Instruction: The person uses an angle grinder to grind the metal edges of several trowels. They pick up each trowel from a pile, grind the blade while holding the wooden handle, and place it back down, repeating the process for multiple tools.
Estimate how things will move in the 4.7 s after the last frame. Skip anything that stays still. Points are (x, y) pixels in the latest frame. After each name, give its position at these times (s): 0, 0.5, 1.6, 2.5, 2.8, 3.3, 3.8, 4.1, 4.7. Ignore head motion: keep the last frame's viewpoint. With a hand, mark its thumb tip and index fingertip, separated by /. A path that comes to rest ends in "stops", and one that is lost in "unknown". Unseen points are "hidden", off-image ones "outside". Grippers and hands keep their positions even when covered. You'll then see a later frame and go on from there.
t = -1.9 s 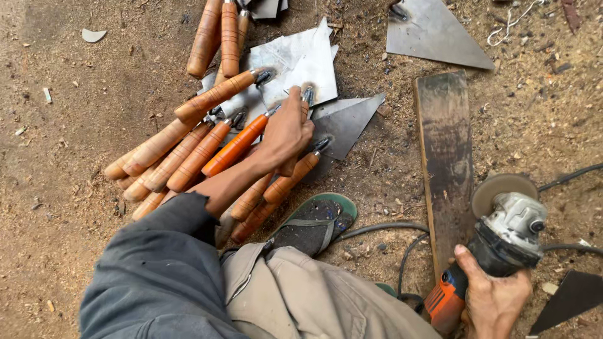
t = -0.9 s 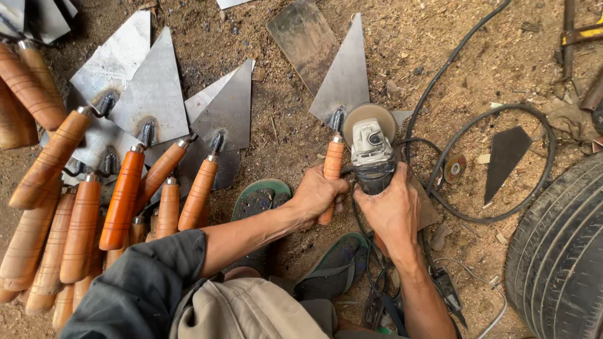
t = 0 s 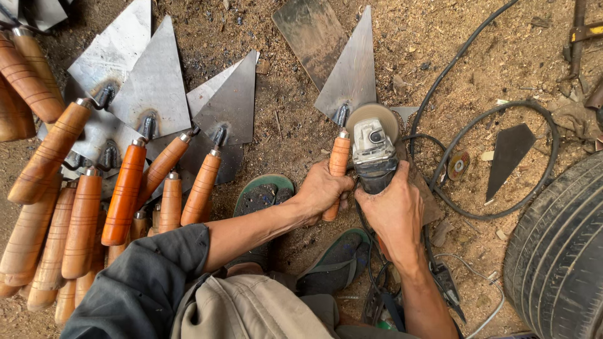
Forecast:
angle grinder: (375, 166) (376, 167) (389, 148) (395, 146) (389, 151) (385, 163) (379, 165) (378, 169) (386, 163)
right hand: (359, 189)/(394, 169) (361, 186)/(395, 167) (372, 170)/(407, 147) (375, 170)/(410, 148) (372, 174)/(404, 152) (371, 180)/(401, 159) (367, 184)/(398, 162) (367, 185)/(398, 163) (373, 183)/(402, 163)

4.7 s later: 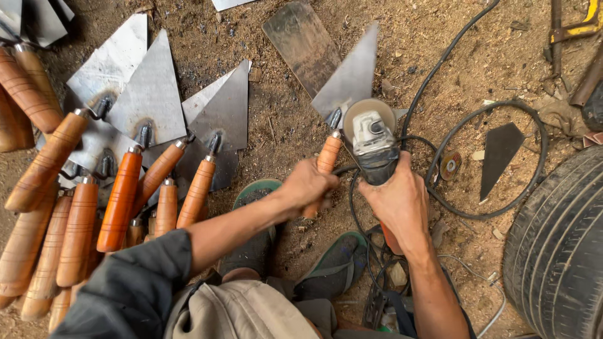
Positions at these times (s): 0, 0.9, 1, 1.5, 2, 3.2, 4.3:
angle grinder: (377, 160) (386, 160) (385, 160) (382, 159) (378, 151) (377, 141) (383, 146)
left hand: (334, 179)/(330, 171) (316, 76)/(298, 77) (315, 76)/(301, 77) (313, 77)/(304, 74) (314, 78)/(303, 75) (313, 81)/(303, 78) (309, 77)/(297, 79)
right hand: (364, 180)/(393, 159) (371, 180)/(401, 156) (371, 179)/(401, 156) (369, 180)/(399, 157) (367, 173)/(400, 143) (363, 161)/(392, 136) (367, 165)/(395, 143)

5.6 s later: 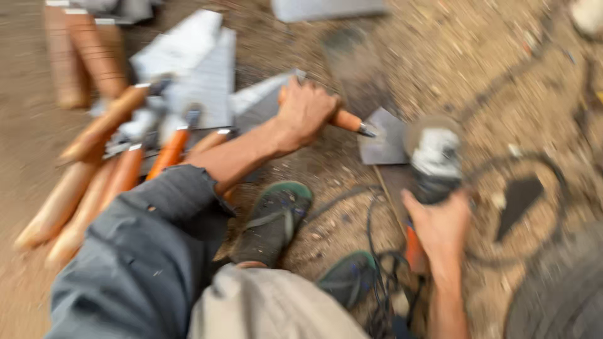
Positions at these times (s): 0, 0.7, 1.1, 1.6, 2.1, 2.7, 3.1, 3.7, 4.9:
angle grinder: (432, 183) (409, 181) (419, 186) (448, 196) (414, 184) (402, 183) (406, 184) (409, 173) (422, 166)
trowel with light wooden handle: (366, 129) (84, 18) hidden hidden hidden hidden hidden hidden hidden
trowel with light wooden handle: (260, 133) (260, 133) (260, 133) (320, 137) (367, 142) (371, 141) (376, 145) (373, 141) (377, 150)
left hand: (316, 111)/(325, 100) (111, 36)/(53, 8) (145, 95)/(140, 75) (295, 186)/(293, 155) (371, 192)/(367, 180) (377, 192)/(376, 176) (379, 195)/(379, 181) (378, 193)/(377, 178) (373, 196)/(370, 185)
right hand: (406, 192)/(443, 183) (385, 202)/(400, 183) (395, 202)/(411, 190) (416, 205)/(435, 194) (394, 197)/(424, 187) (384, 200)/(417, 187) (387, 197)/(420, 185) (390, 190)/(426, 180) (403, 180)/(437, 166)

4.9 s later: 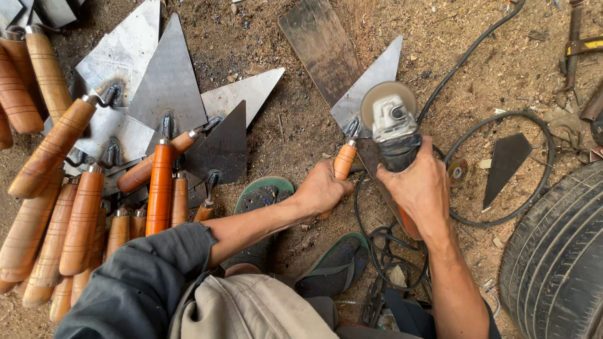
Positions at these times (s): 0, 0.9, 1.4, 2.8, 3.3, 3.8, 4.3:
angle grinder: (399, 146) (393, 150) (387, 155) (417, 162) (398, 157) (394, 159) (393, 156)
trowel with light wooden handle: (353, 129) (350, 118) (348, 115) (351, 108) (353, 114) stops
left hand: (353, 186)/(349, 174) (356, 180)/(351, 168) (355, 177)/(350, 166) (310, 131)/(305, 120) (327, 71)/(323, 63) (333, 71)/(325, 65) (332, 73)/(322, 69)
right hand: (381, 165)/(414, 144) (374, 172)/(407, 155) (370, 176)/(401, 157) (392, 178)/(421, 161) (382, 176)/(414, 154) stops

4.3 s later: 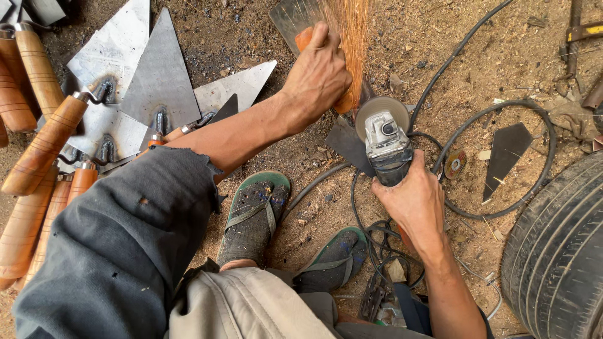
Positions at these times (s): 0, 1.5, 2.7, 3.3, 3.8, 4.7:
angle grinder: (389, 160) (388, 144) (394, 153) (425, 157) (402, 160) (426, 168)
trowel with light wooden handle: (348, 118) (350, 122) (349, 118) (268, 51) outside hidden
trowel with bright orange handle: (160, 122) (160, 122) (160, 122) (160, 122) (160, 122) (336, 102)
left hand: (328, 77)/(318, 73) (326, 81)/(315, 77) (320, 83)/(312, 83) (219, 79)/(219, 66) outside (320, 176)/(316, 148)
right hand: (377, 180)/(408, 156) (373, 164)/(406, 138) (375, 172)/(406, 150) (393, 171)/(422, 160) (379, 177)/(393, 160) (394, 186)/(418, 168)

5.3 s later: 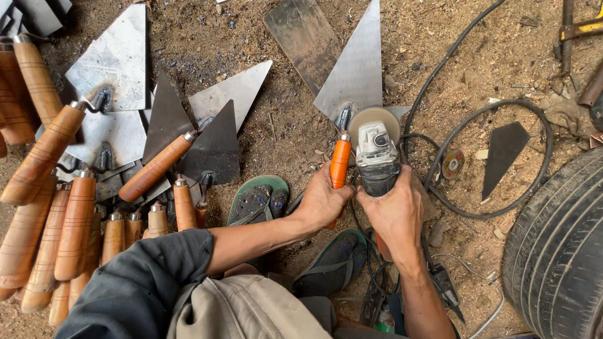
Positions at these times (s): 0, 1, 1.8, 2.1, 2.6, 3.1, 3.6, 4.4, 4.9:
angle grinder: (379, 171) (385, 157) (393, 145) (395, 147) (391, 152) (388, 155) (384, 161) (402, 162) (394, 160)
left hand: (352, 189)/(346, 165) (350, 194)/(344, 169) (350, 196)/(347, 167) (351, 196)/(346, 165) (350, 193)/(345, 168) (352, 192)/(346, 168) (353, 189)/(347, 163) (297, 101)/(290, 101) (329, 58)/(314, 57)
right hand: (361, 188)/(395, 170) (367, 179)/(402, 158) (379, 164)/(411, 141) (378, 165)/(411, 145) (372, 171)/(408, 151) (369, 178)/(401, 160) (366, 185)/(399, 166) (382, 178)/(414, 158) (377, 180)/(407, 157)

